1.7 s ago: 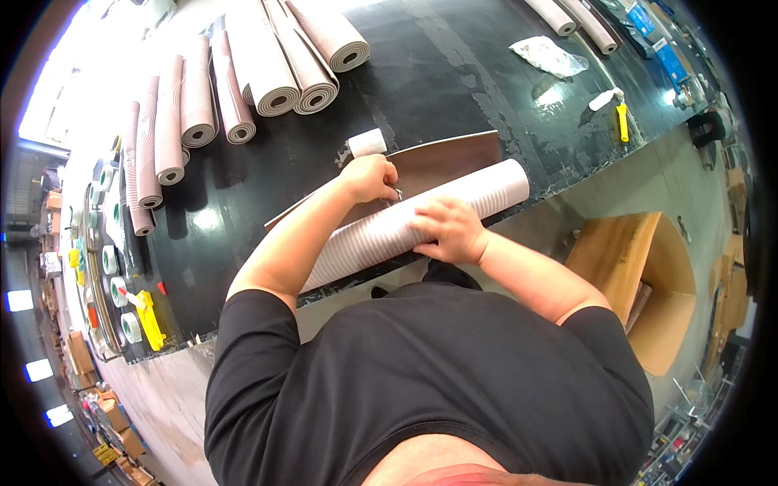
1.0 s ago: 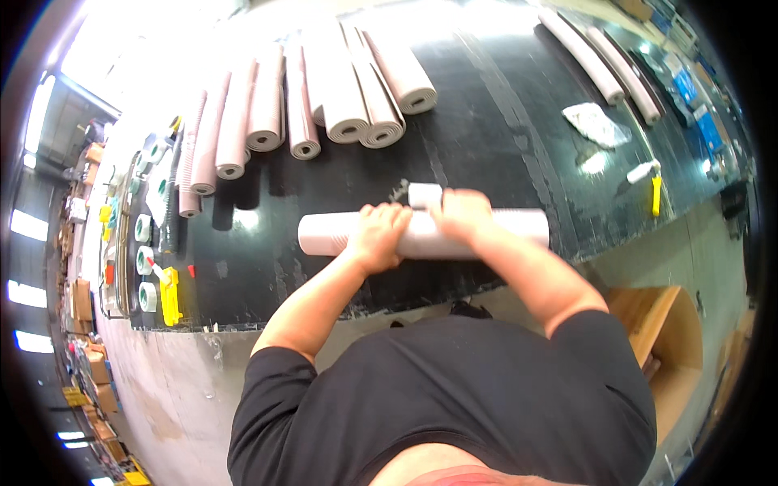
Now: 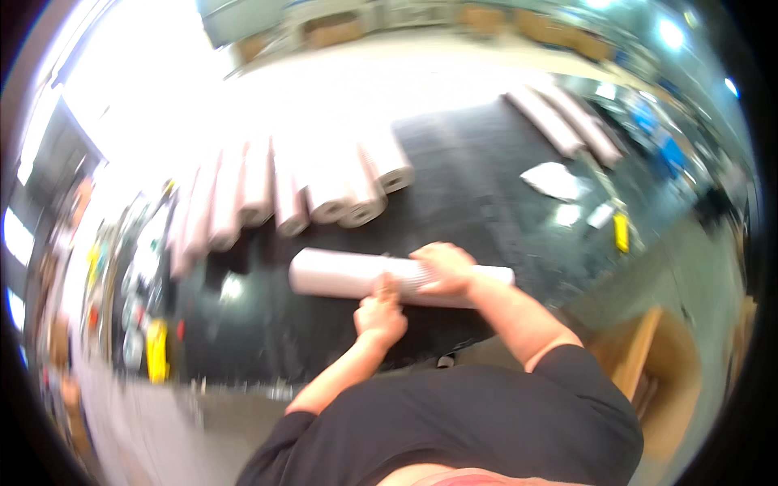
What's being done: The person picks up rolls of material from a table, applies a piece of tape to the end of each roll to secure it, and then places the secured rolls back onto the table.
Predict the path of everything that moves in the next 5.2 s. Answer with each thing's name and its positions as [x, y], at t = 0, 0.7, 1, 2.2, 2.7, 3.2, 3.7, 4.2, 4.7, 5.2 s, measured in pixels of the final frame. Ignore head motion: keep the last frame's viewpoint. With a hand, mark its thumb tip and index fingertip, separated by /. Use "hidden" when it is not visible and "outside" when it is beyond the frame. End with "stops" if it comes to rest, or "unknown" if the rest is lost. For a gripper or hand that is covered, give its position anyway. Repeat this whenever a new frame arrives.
pink ribbed rolled mat: [399, 279] [409, 268] [391, 289] [402, 286] [411, 291] [431, 269] [436, 266] [417, 138] [408, 147] [408, 147]
small roll of clear tape: hidden [395, 290] [383, 330] [388, 334] [373, 335] [403, 305] [319, 341] [352, 314] [348, 294] [352, 283]
left hand: [395, 315]/[387, 277] [390, 290]/[388, 255] [379, 328]/[380, 290] [384, 337]/[380, 297] [377, 330]/[358, 292] [405, 280]/[405, 283] [318, 321]/[316, 326] [344, 302]/[340, 307] [347, 309]/[330, 297] [347, 305]/[336, 290]
right hand: [424, 295]/[414, 255] [414, 300]/[420, 250] [414, 319]/[414, 273] [423, 315]/[423, 260] [433, 307]/[429, 259] [396, 278]/[416, 244] [431, 288]/[424, 238] [399, 115]/[425, 101] [546, 135]/[550, 133] [560, 150]/[570, 136]

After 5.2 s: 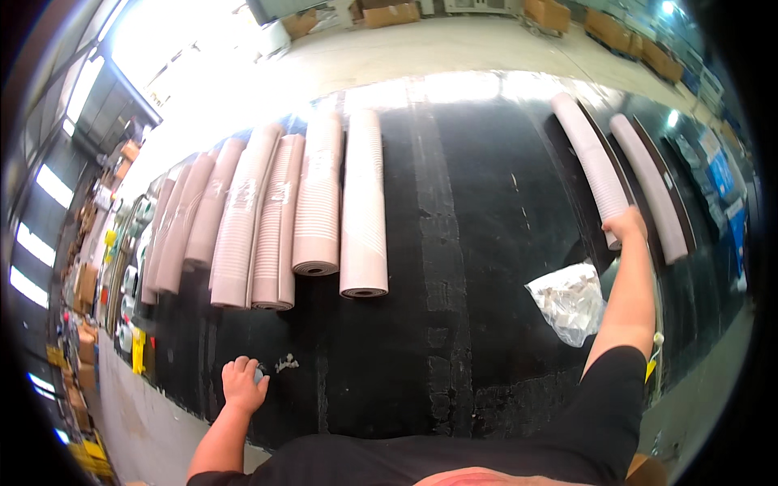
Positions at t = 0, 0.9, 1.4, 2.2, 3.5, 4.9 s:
pink ribbed rolled mat: [596, 164] [329, 364] [297, 438] [287, 452] [296, 449] [288, 426]
small roll of clear tape: [258, 374] [230, 363] [218, 373] [312, 421] [317, 376] [308, 396]
left hand: [266, 381]/[256, 365] [230, 366]/[218, 348] [225, 376]/[198, 361] [315, 425]/[294, 408] [315, 380]/[321, 370] [307, 414]/[297, 364]
right hand: [614, 229]/[634, 209] [433, 452]/[444, 435] [345, 456]/[358, 421] [318, 431]/[319, 409] [313, 432]/[320, 425] [334, 441]/[325, 418]

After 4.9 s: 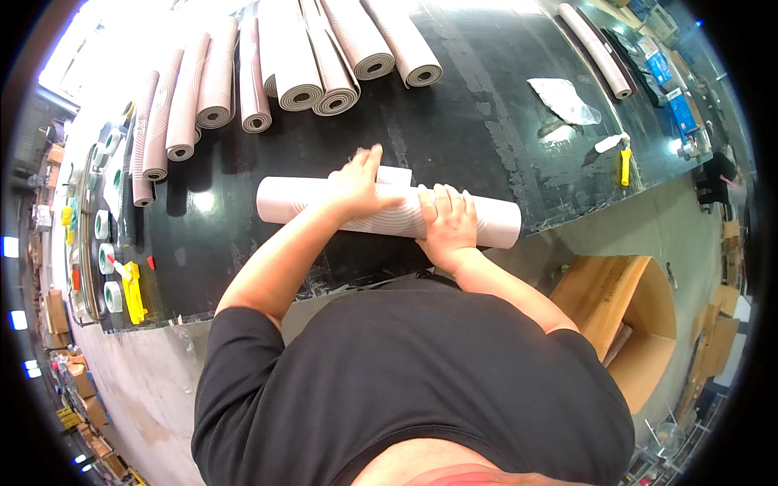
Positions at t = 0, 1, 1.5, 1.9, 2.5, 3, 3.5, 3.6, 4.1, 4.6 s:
pink ribbed rolled mat: [389, 210] [400, 171] [398, 164] [391, 178] [380, 193] [413, 194] [433, 192] [443, 176] [466, 147] [476, 136]
small roll of clear tape: [393, 179] hidden hidden hidden hidden [368, 250] [377, 259] [390, 238] [434, 186] [399, 252]
left hand: [396, 200]/[373, 150] [384, 208]/[388, 168] [399, 198]/[402, 168] [399, 223]/[408, 186] [393, 237]/[397, 193] [368, 258]/[355, 209] [388, 253]/[361, 203] [408, 220]/[382, 187] [445, 160]/[447, 163] [411, 250]/[408, 253]
right hand: [420, 238]/[422, 188] [425, 203]/[422, 153] [428, 205]/[433, 145] [432, 236]/[437, 172] [434, 254]/[430, 191] [435, 218]/[448, 159] [467, 194]/[474, 151] [483, 176]/[494, 139] [430, 155]/[454, 123] [454, 133]/[476, 103]

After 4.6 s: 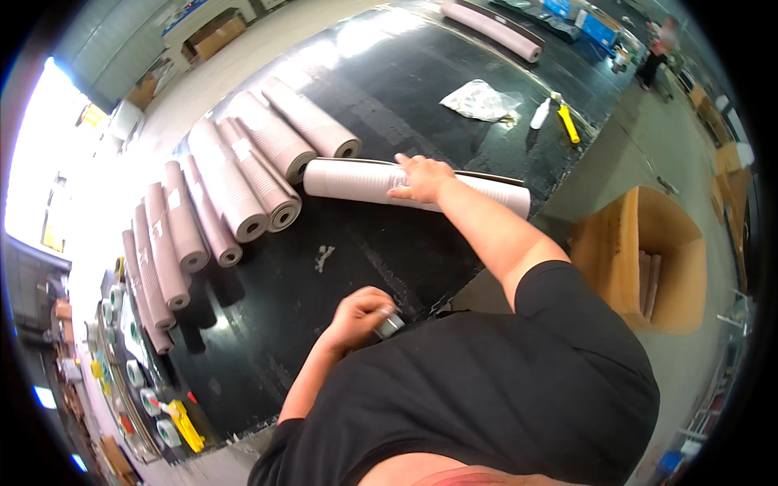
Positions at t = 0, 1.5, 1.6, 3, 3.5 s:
pink ribbed rolled mat: [416, 186] [370, 110] stops
pink ribbed rolled mat: [492, 30] [489, 16] [492, 19] [373, 285] [388, 277]
small roll of clear tape: [388, 324] [394, 266] [395, 264] [400, 350] [348, 309]
left hand: [397, 319]/[396, 322] [376, 256]/[379, 257] [377, 255]/[380, 257] [400, 332]/[398, 335] [340, 280]/[346, 284]
right hand: [392, 196]/[401, 157] [513, 50]/[518, 40] [514, 53]/[519, 39] [464, 232]/[431, 214] [392, 229]/[402, 227]

